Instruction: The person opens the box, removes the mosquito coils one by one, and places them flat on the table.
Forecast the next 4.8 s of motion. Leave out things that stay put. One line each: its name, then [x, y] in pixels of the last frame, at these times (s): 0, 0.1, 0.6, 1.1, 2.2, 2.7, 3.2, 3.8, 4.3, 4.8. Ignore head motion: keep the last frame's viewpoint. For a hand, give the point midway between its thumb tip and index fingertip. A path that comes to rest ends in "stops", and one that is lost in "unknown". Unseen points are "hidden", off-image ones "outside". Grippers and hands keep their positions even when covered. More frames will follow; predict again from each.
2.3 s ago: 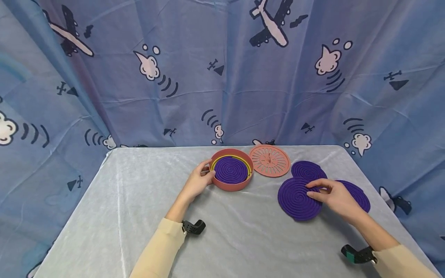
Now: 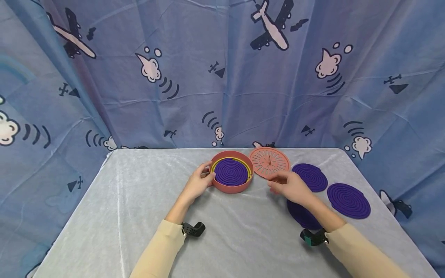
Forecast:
purple mosquito coil: [231, 172] [231, 172] [231, 172] [231, 172] [230, 172] [230, 173] [230, 173] [229, 171] [229, 170] [239, 166]
right hand: [274, 182] [269, 180] [250, 171] [239, 165] [235, 161] [236, 162] [236, 164] [241, 160] [242, 162] [255, 158]

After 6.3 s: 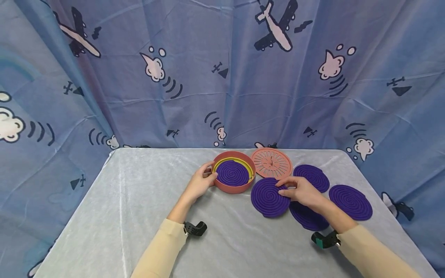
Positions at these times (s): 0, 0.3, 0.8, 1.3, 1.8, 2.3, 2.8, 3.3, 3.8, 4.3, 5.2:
left hand: [224, 167] [224, 167] [224, 167] [224, 167] [224, 167] [223, 167] [222, 168] [220, 168] [235, 159] [239, 157] [240, 161]
right hand: [285, 188] [285, 190] [285, 191] [285, 183] [270, 173] [260, 170] [258, 172] stops

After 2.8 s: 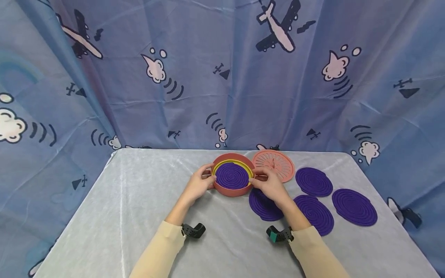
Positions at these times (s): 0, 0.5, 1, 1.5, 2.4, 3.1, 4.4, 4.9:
purple mosquito coil: [232, 176] [232, 176] [232, 176] [232, 176] [234, 177] [234, 175] [207, 164] [182, 167]
left hand: [223, 170] [221, 170] [236, 161] [240, 159] [241, 163] [240, 167] [211, 157] [186, 161]

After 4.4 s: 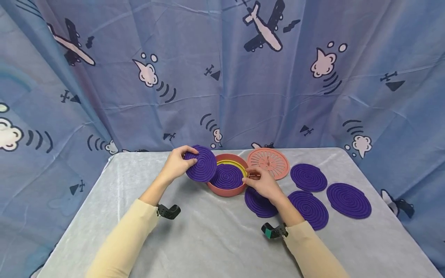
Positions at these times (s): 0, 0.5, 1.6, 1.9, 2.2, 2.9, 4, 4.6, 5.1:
purple mosquito coil: [200, 164] [176, 168] [160, 182] stops
left hand: [205, 157] [180, 162] [155, 178] [153, 177] [165, 172] [198, 166] [236, 159] [239, 163] [240, 164]

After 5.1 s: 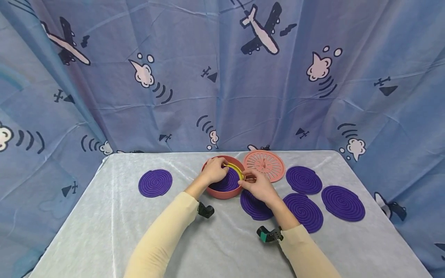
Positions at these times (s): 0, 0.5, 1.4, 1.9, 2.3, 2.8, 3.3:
purple mosquito coil: [223, 178] [224, 177] [225, 176] [223, 174] [215, 166] [193, 162] [181, 172]
left hand: [236, 166] [233, 165] [231, 169] [229, 165] [219, 157] [196, 155] [184, 165]

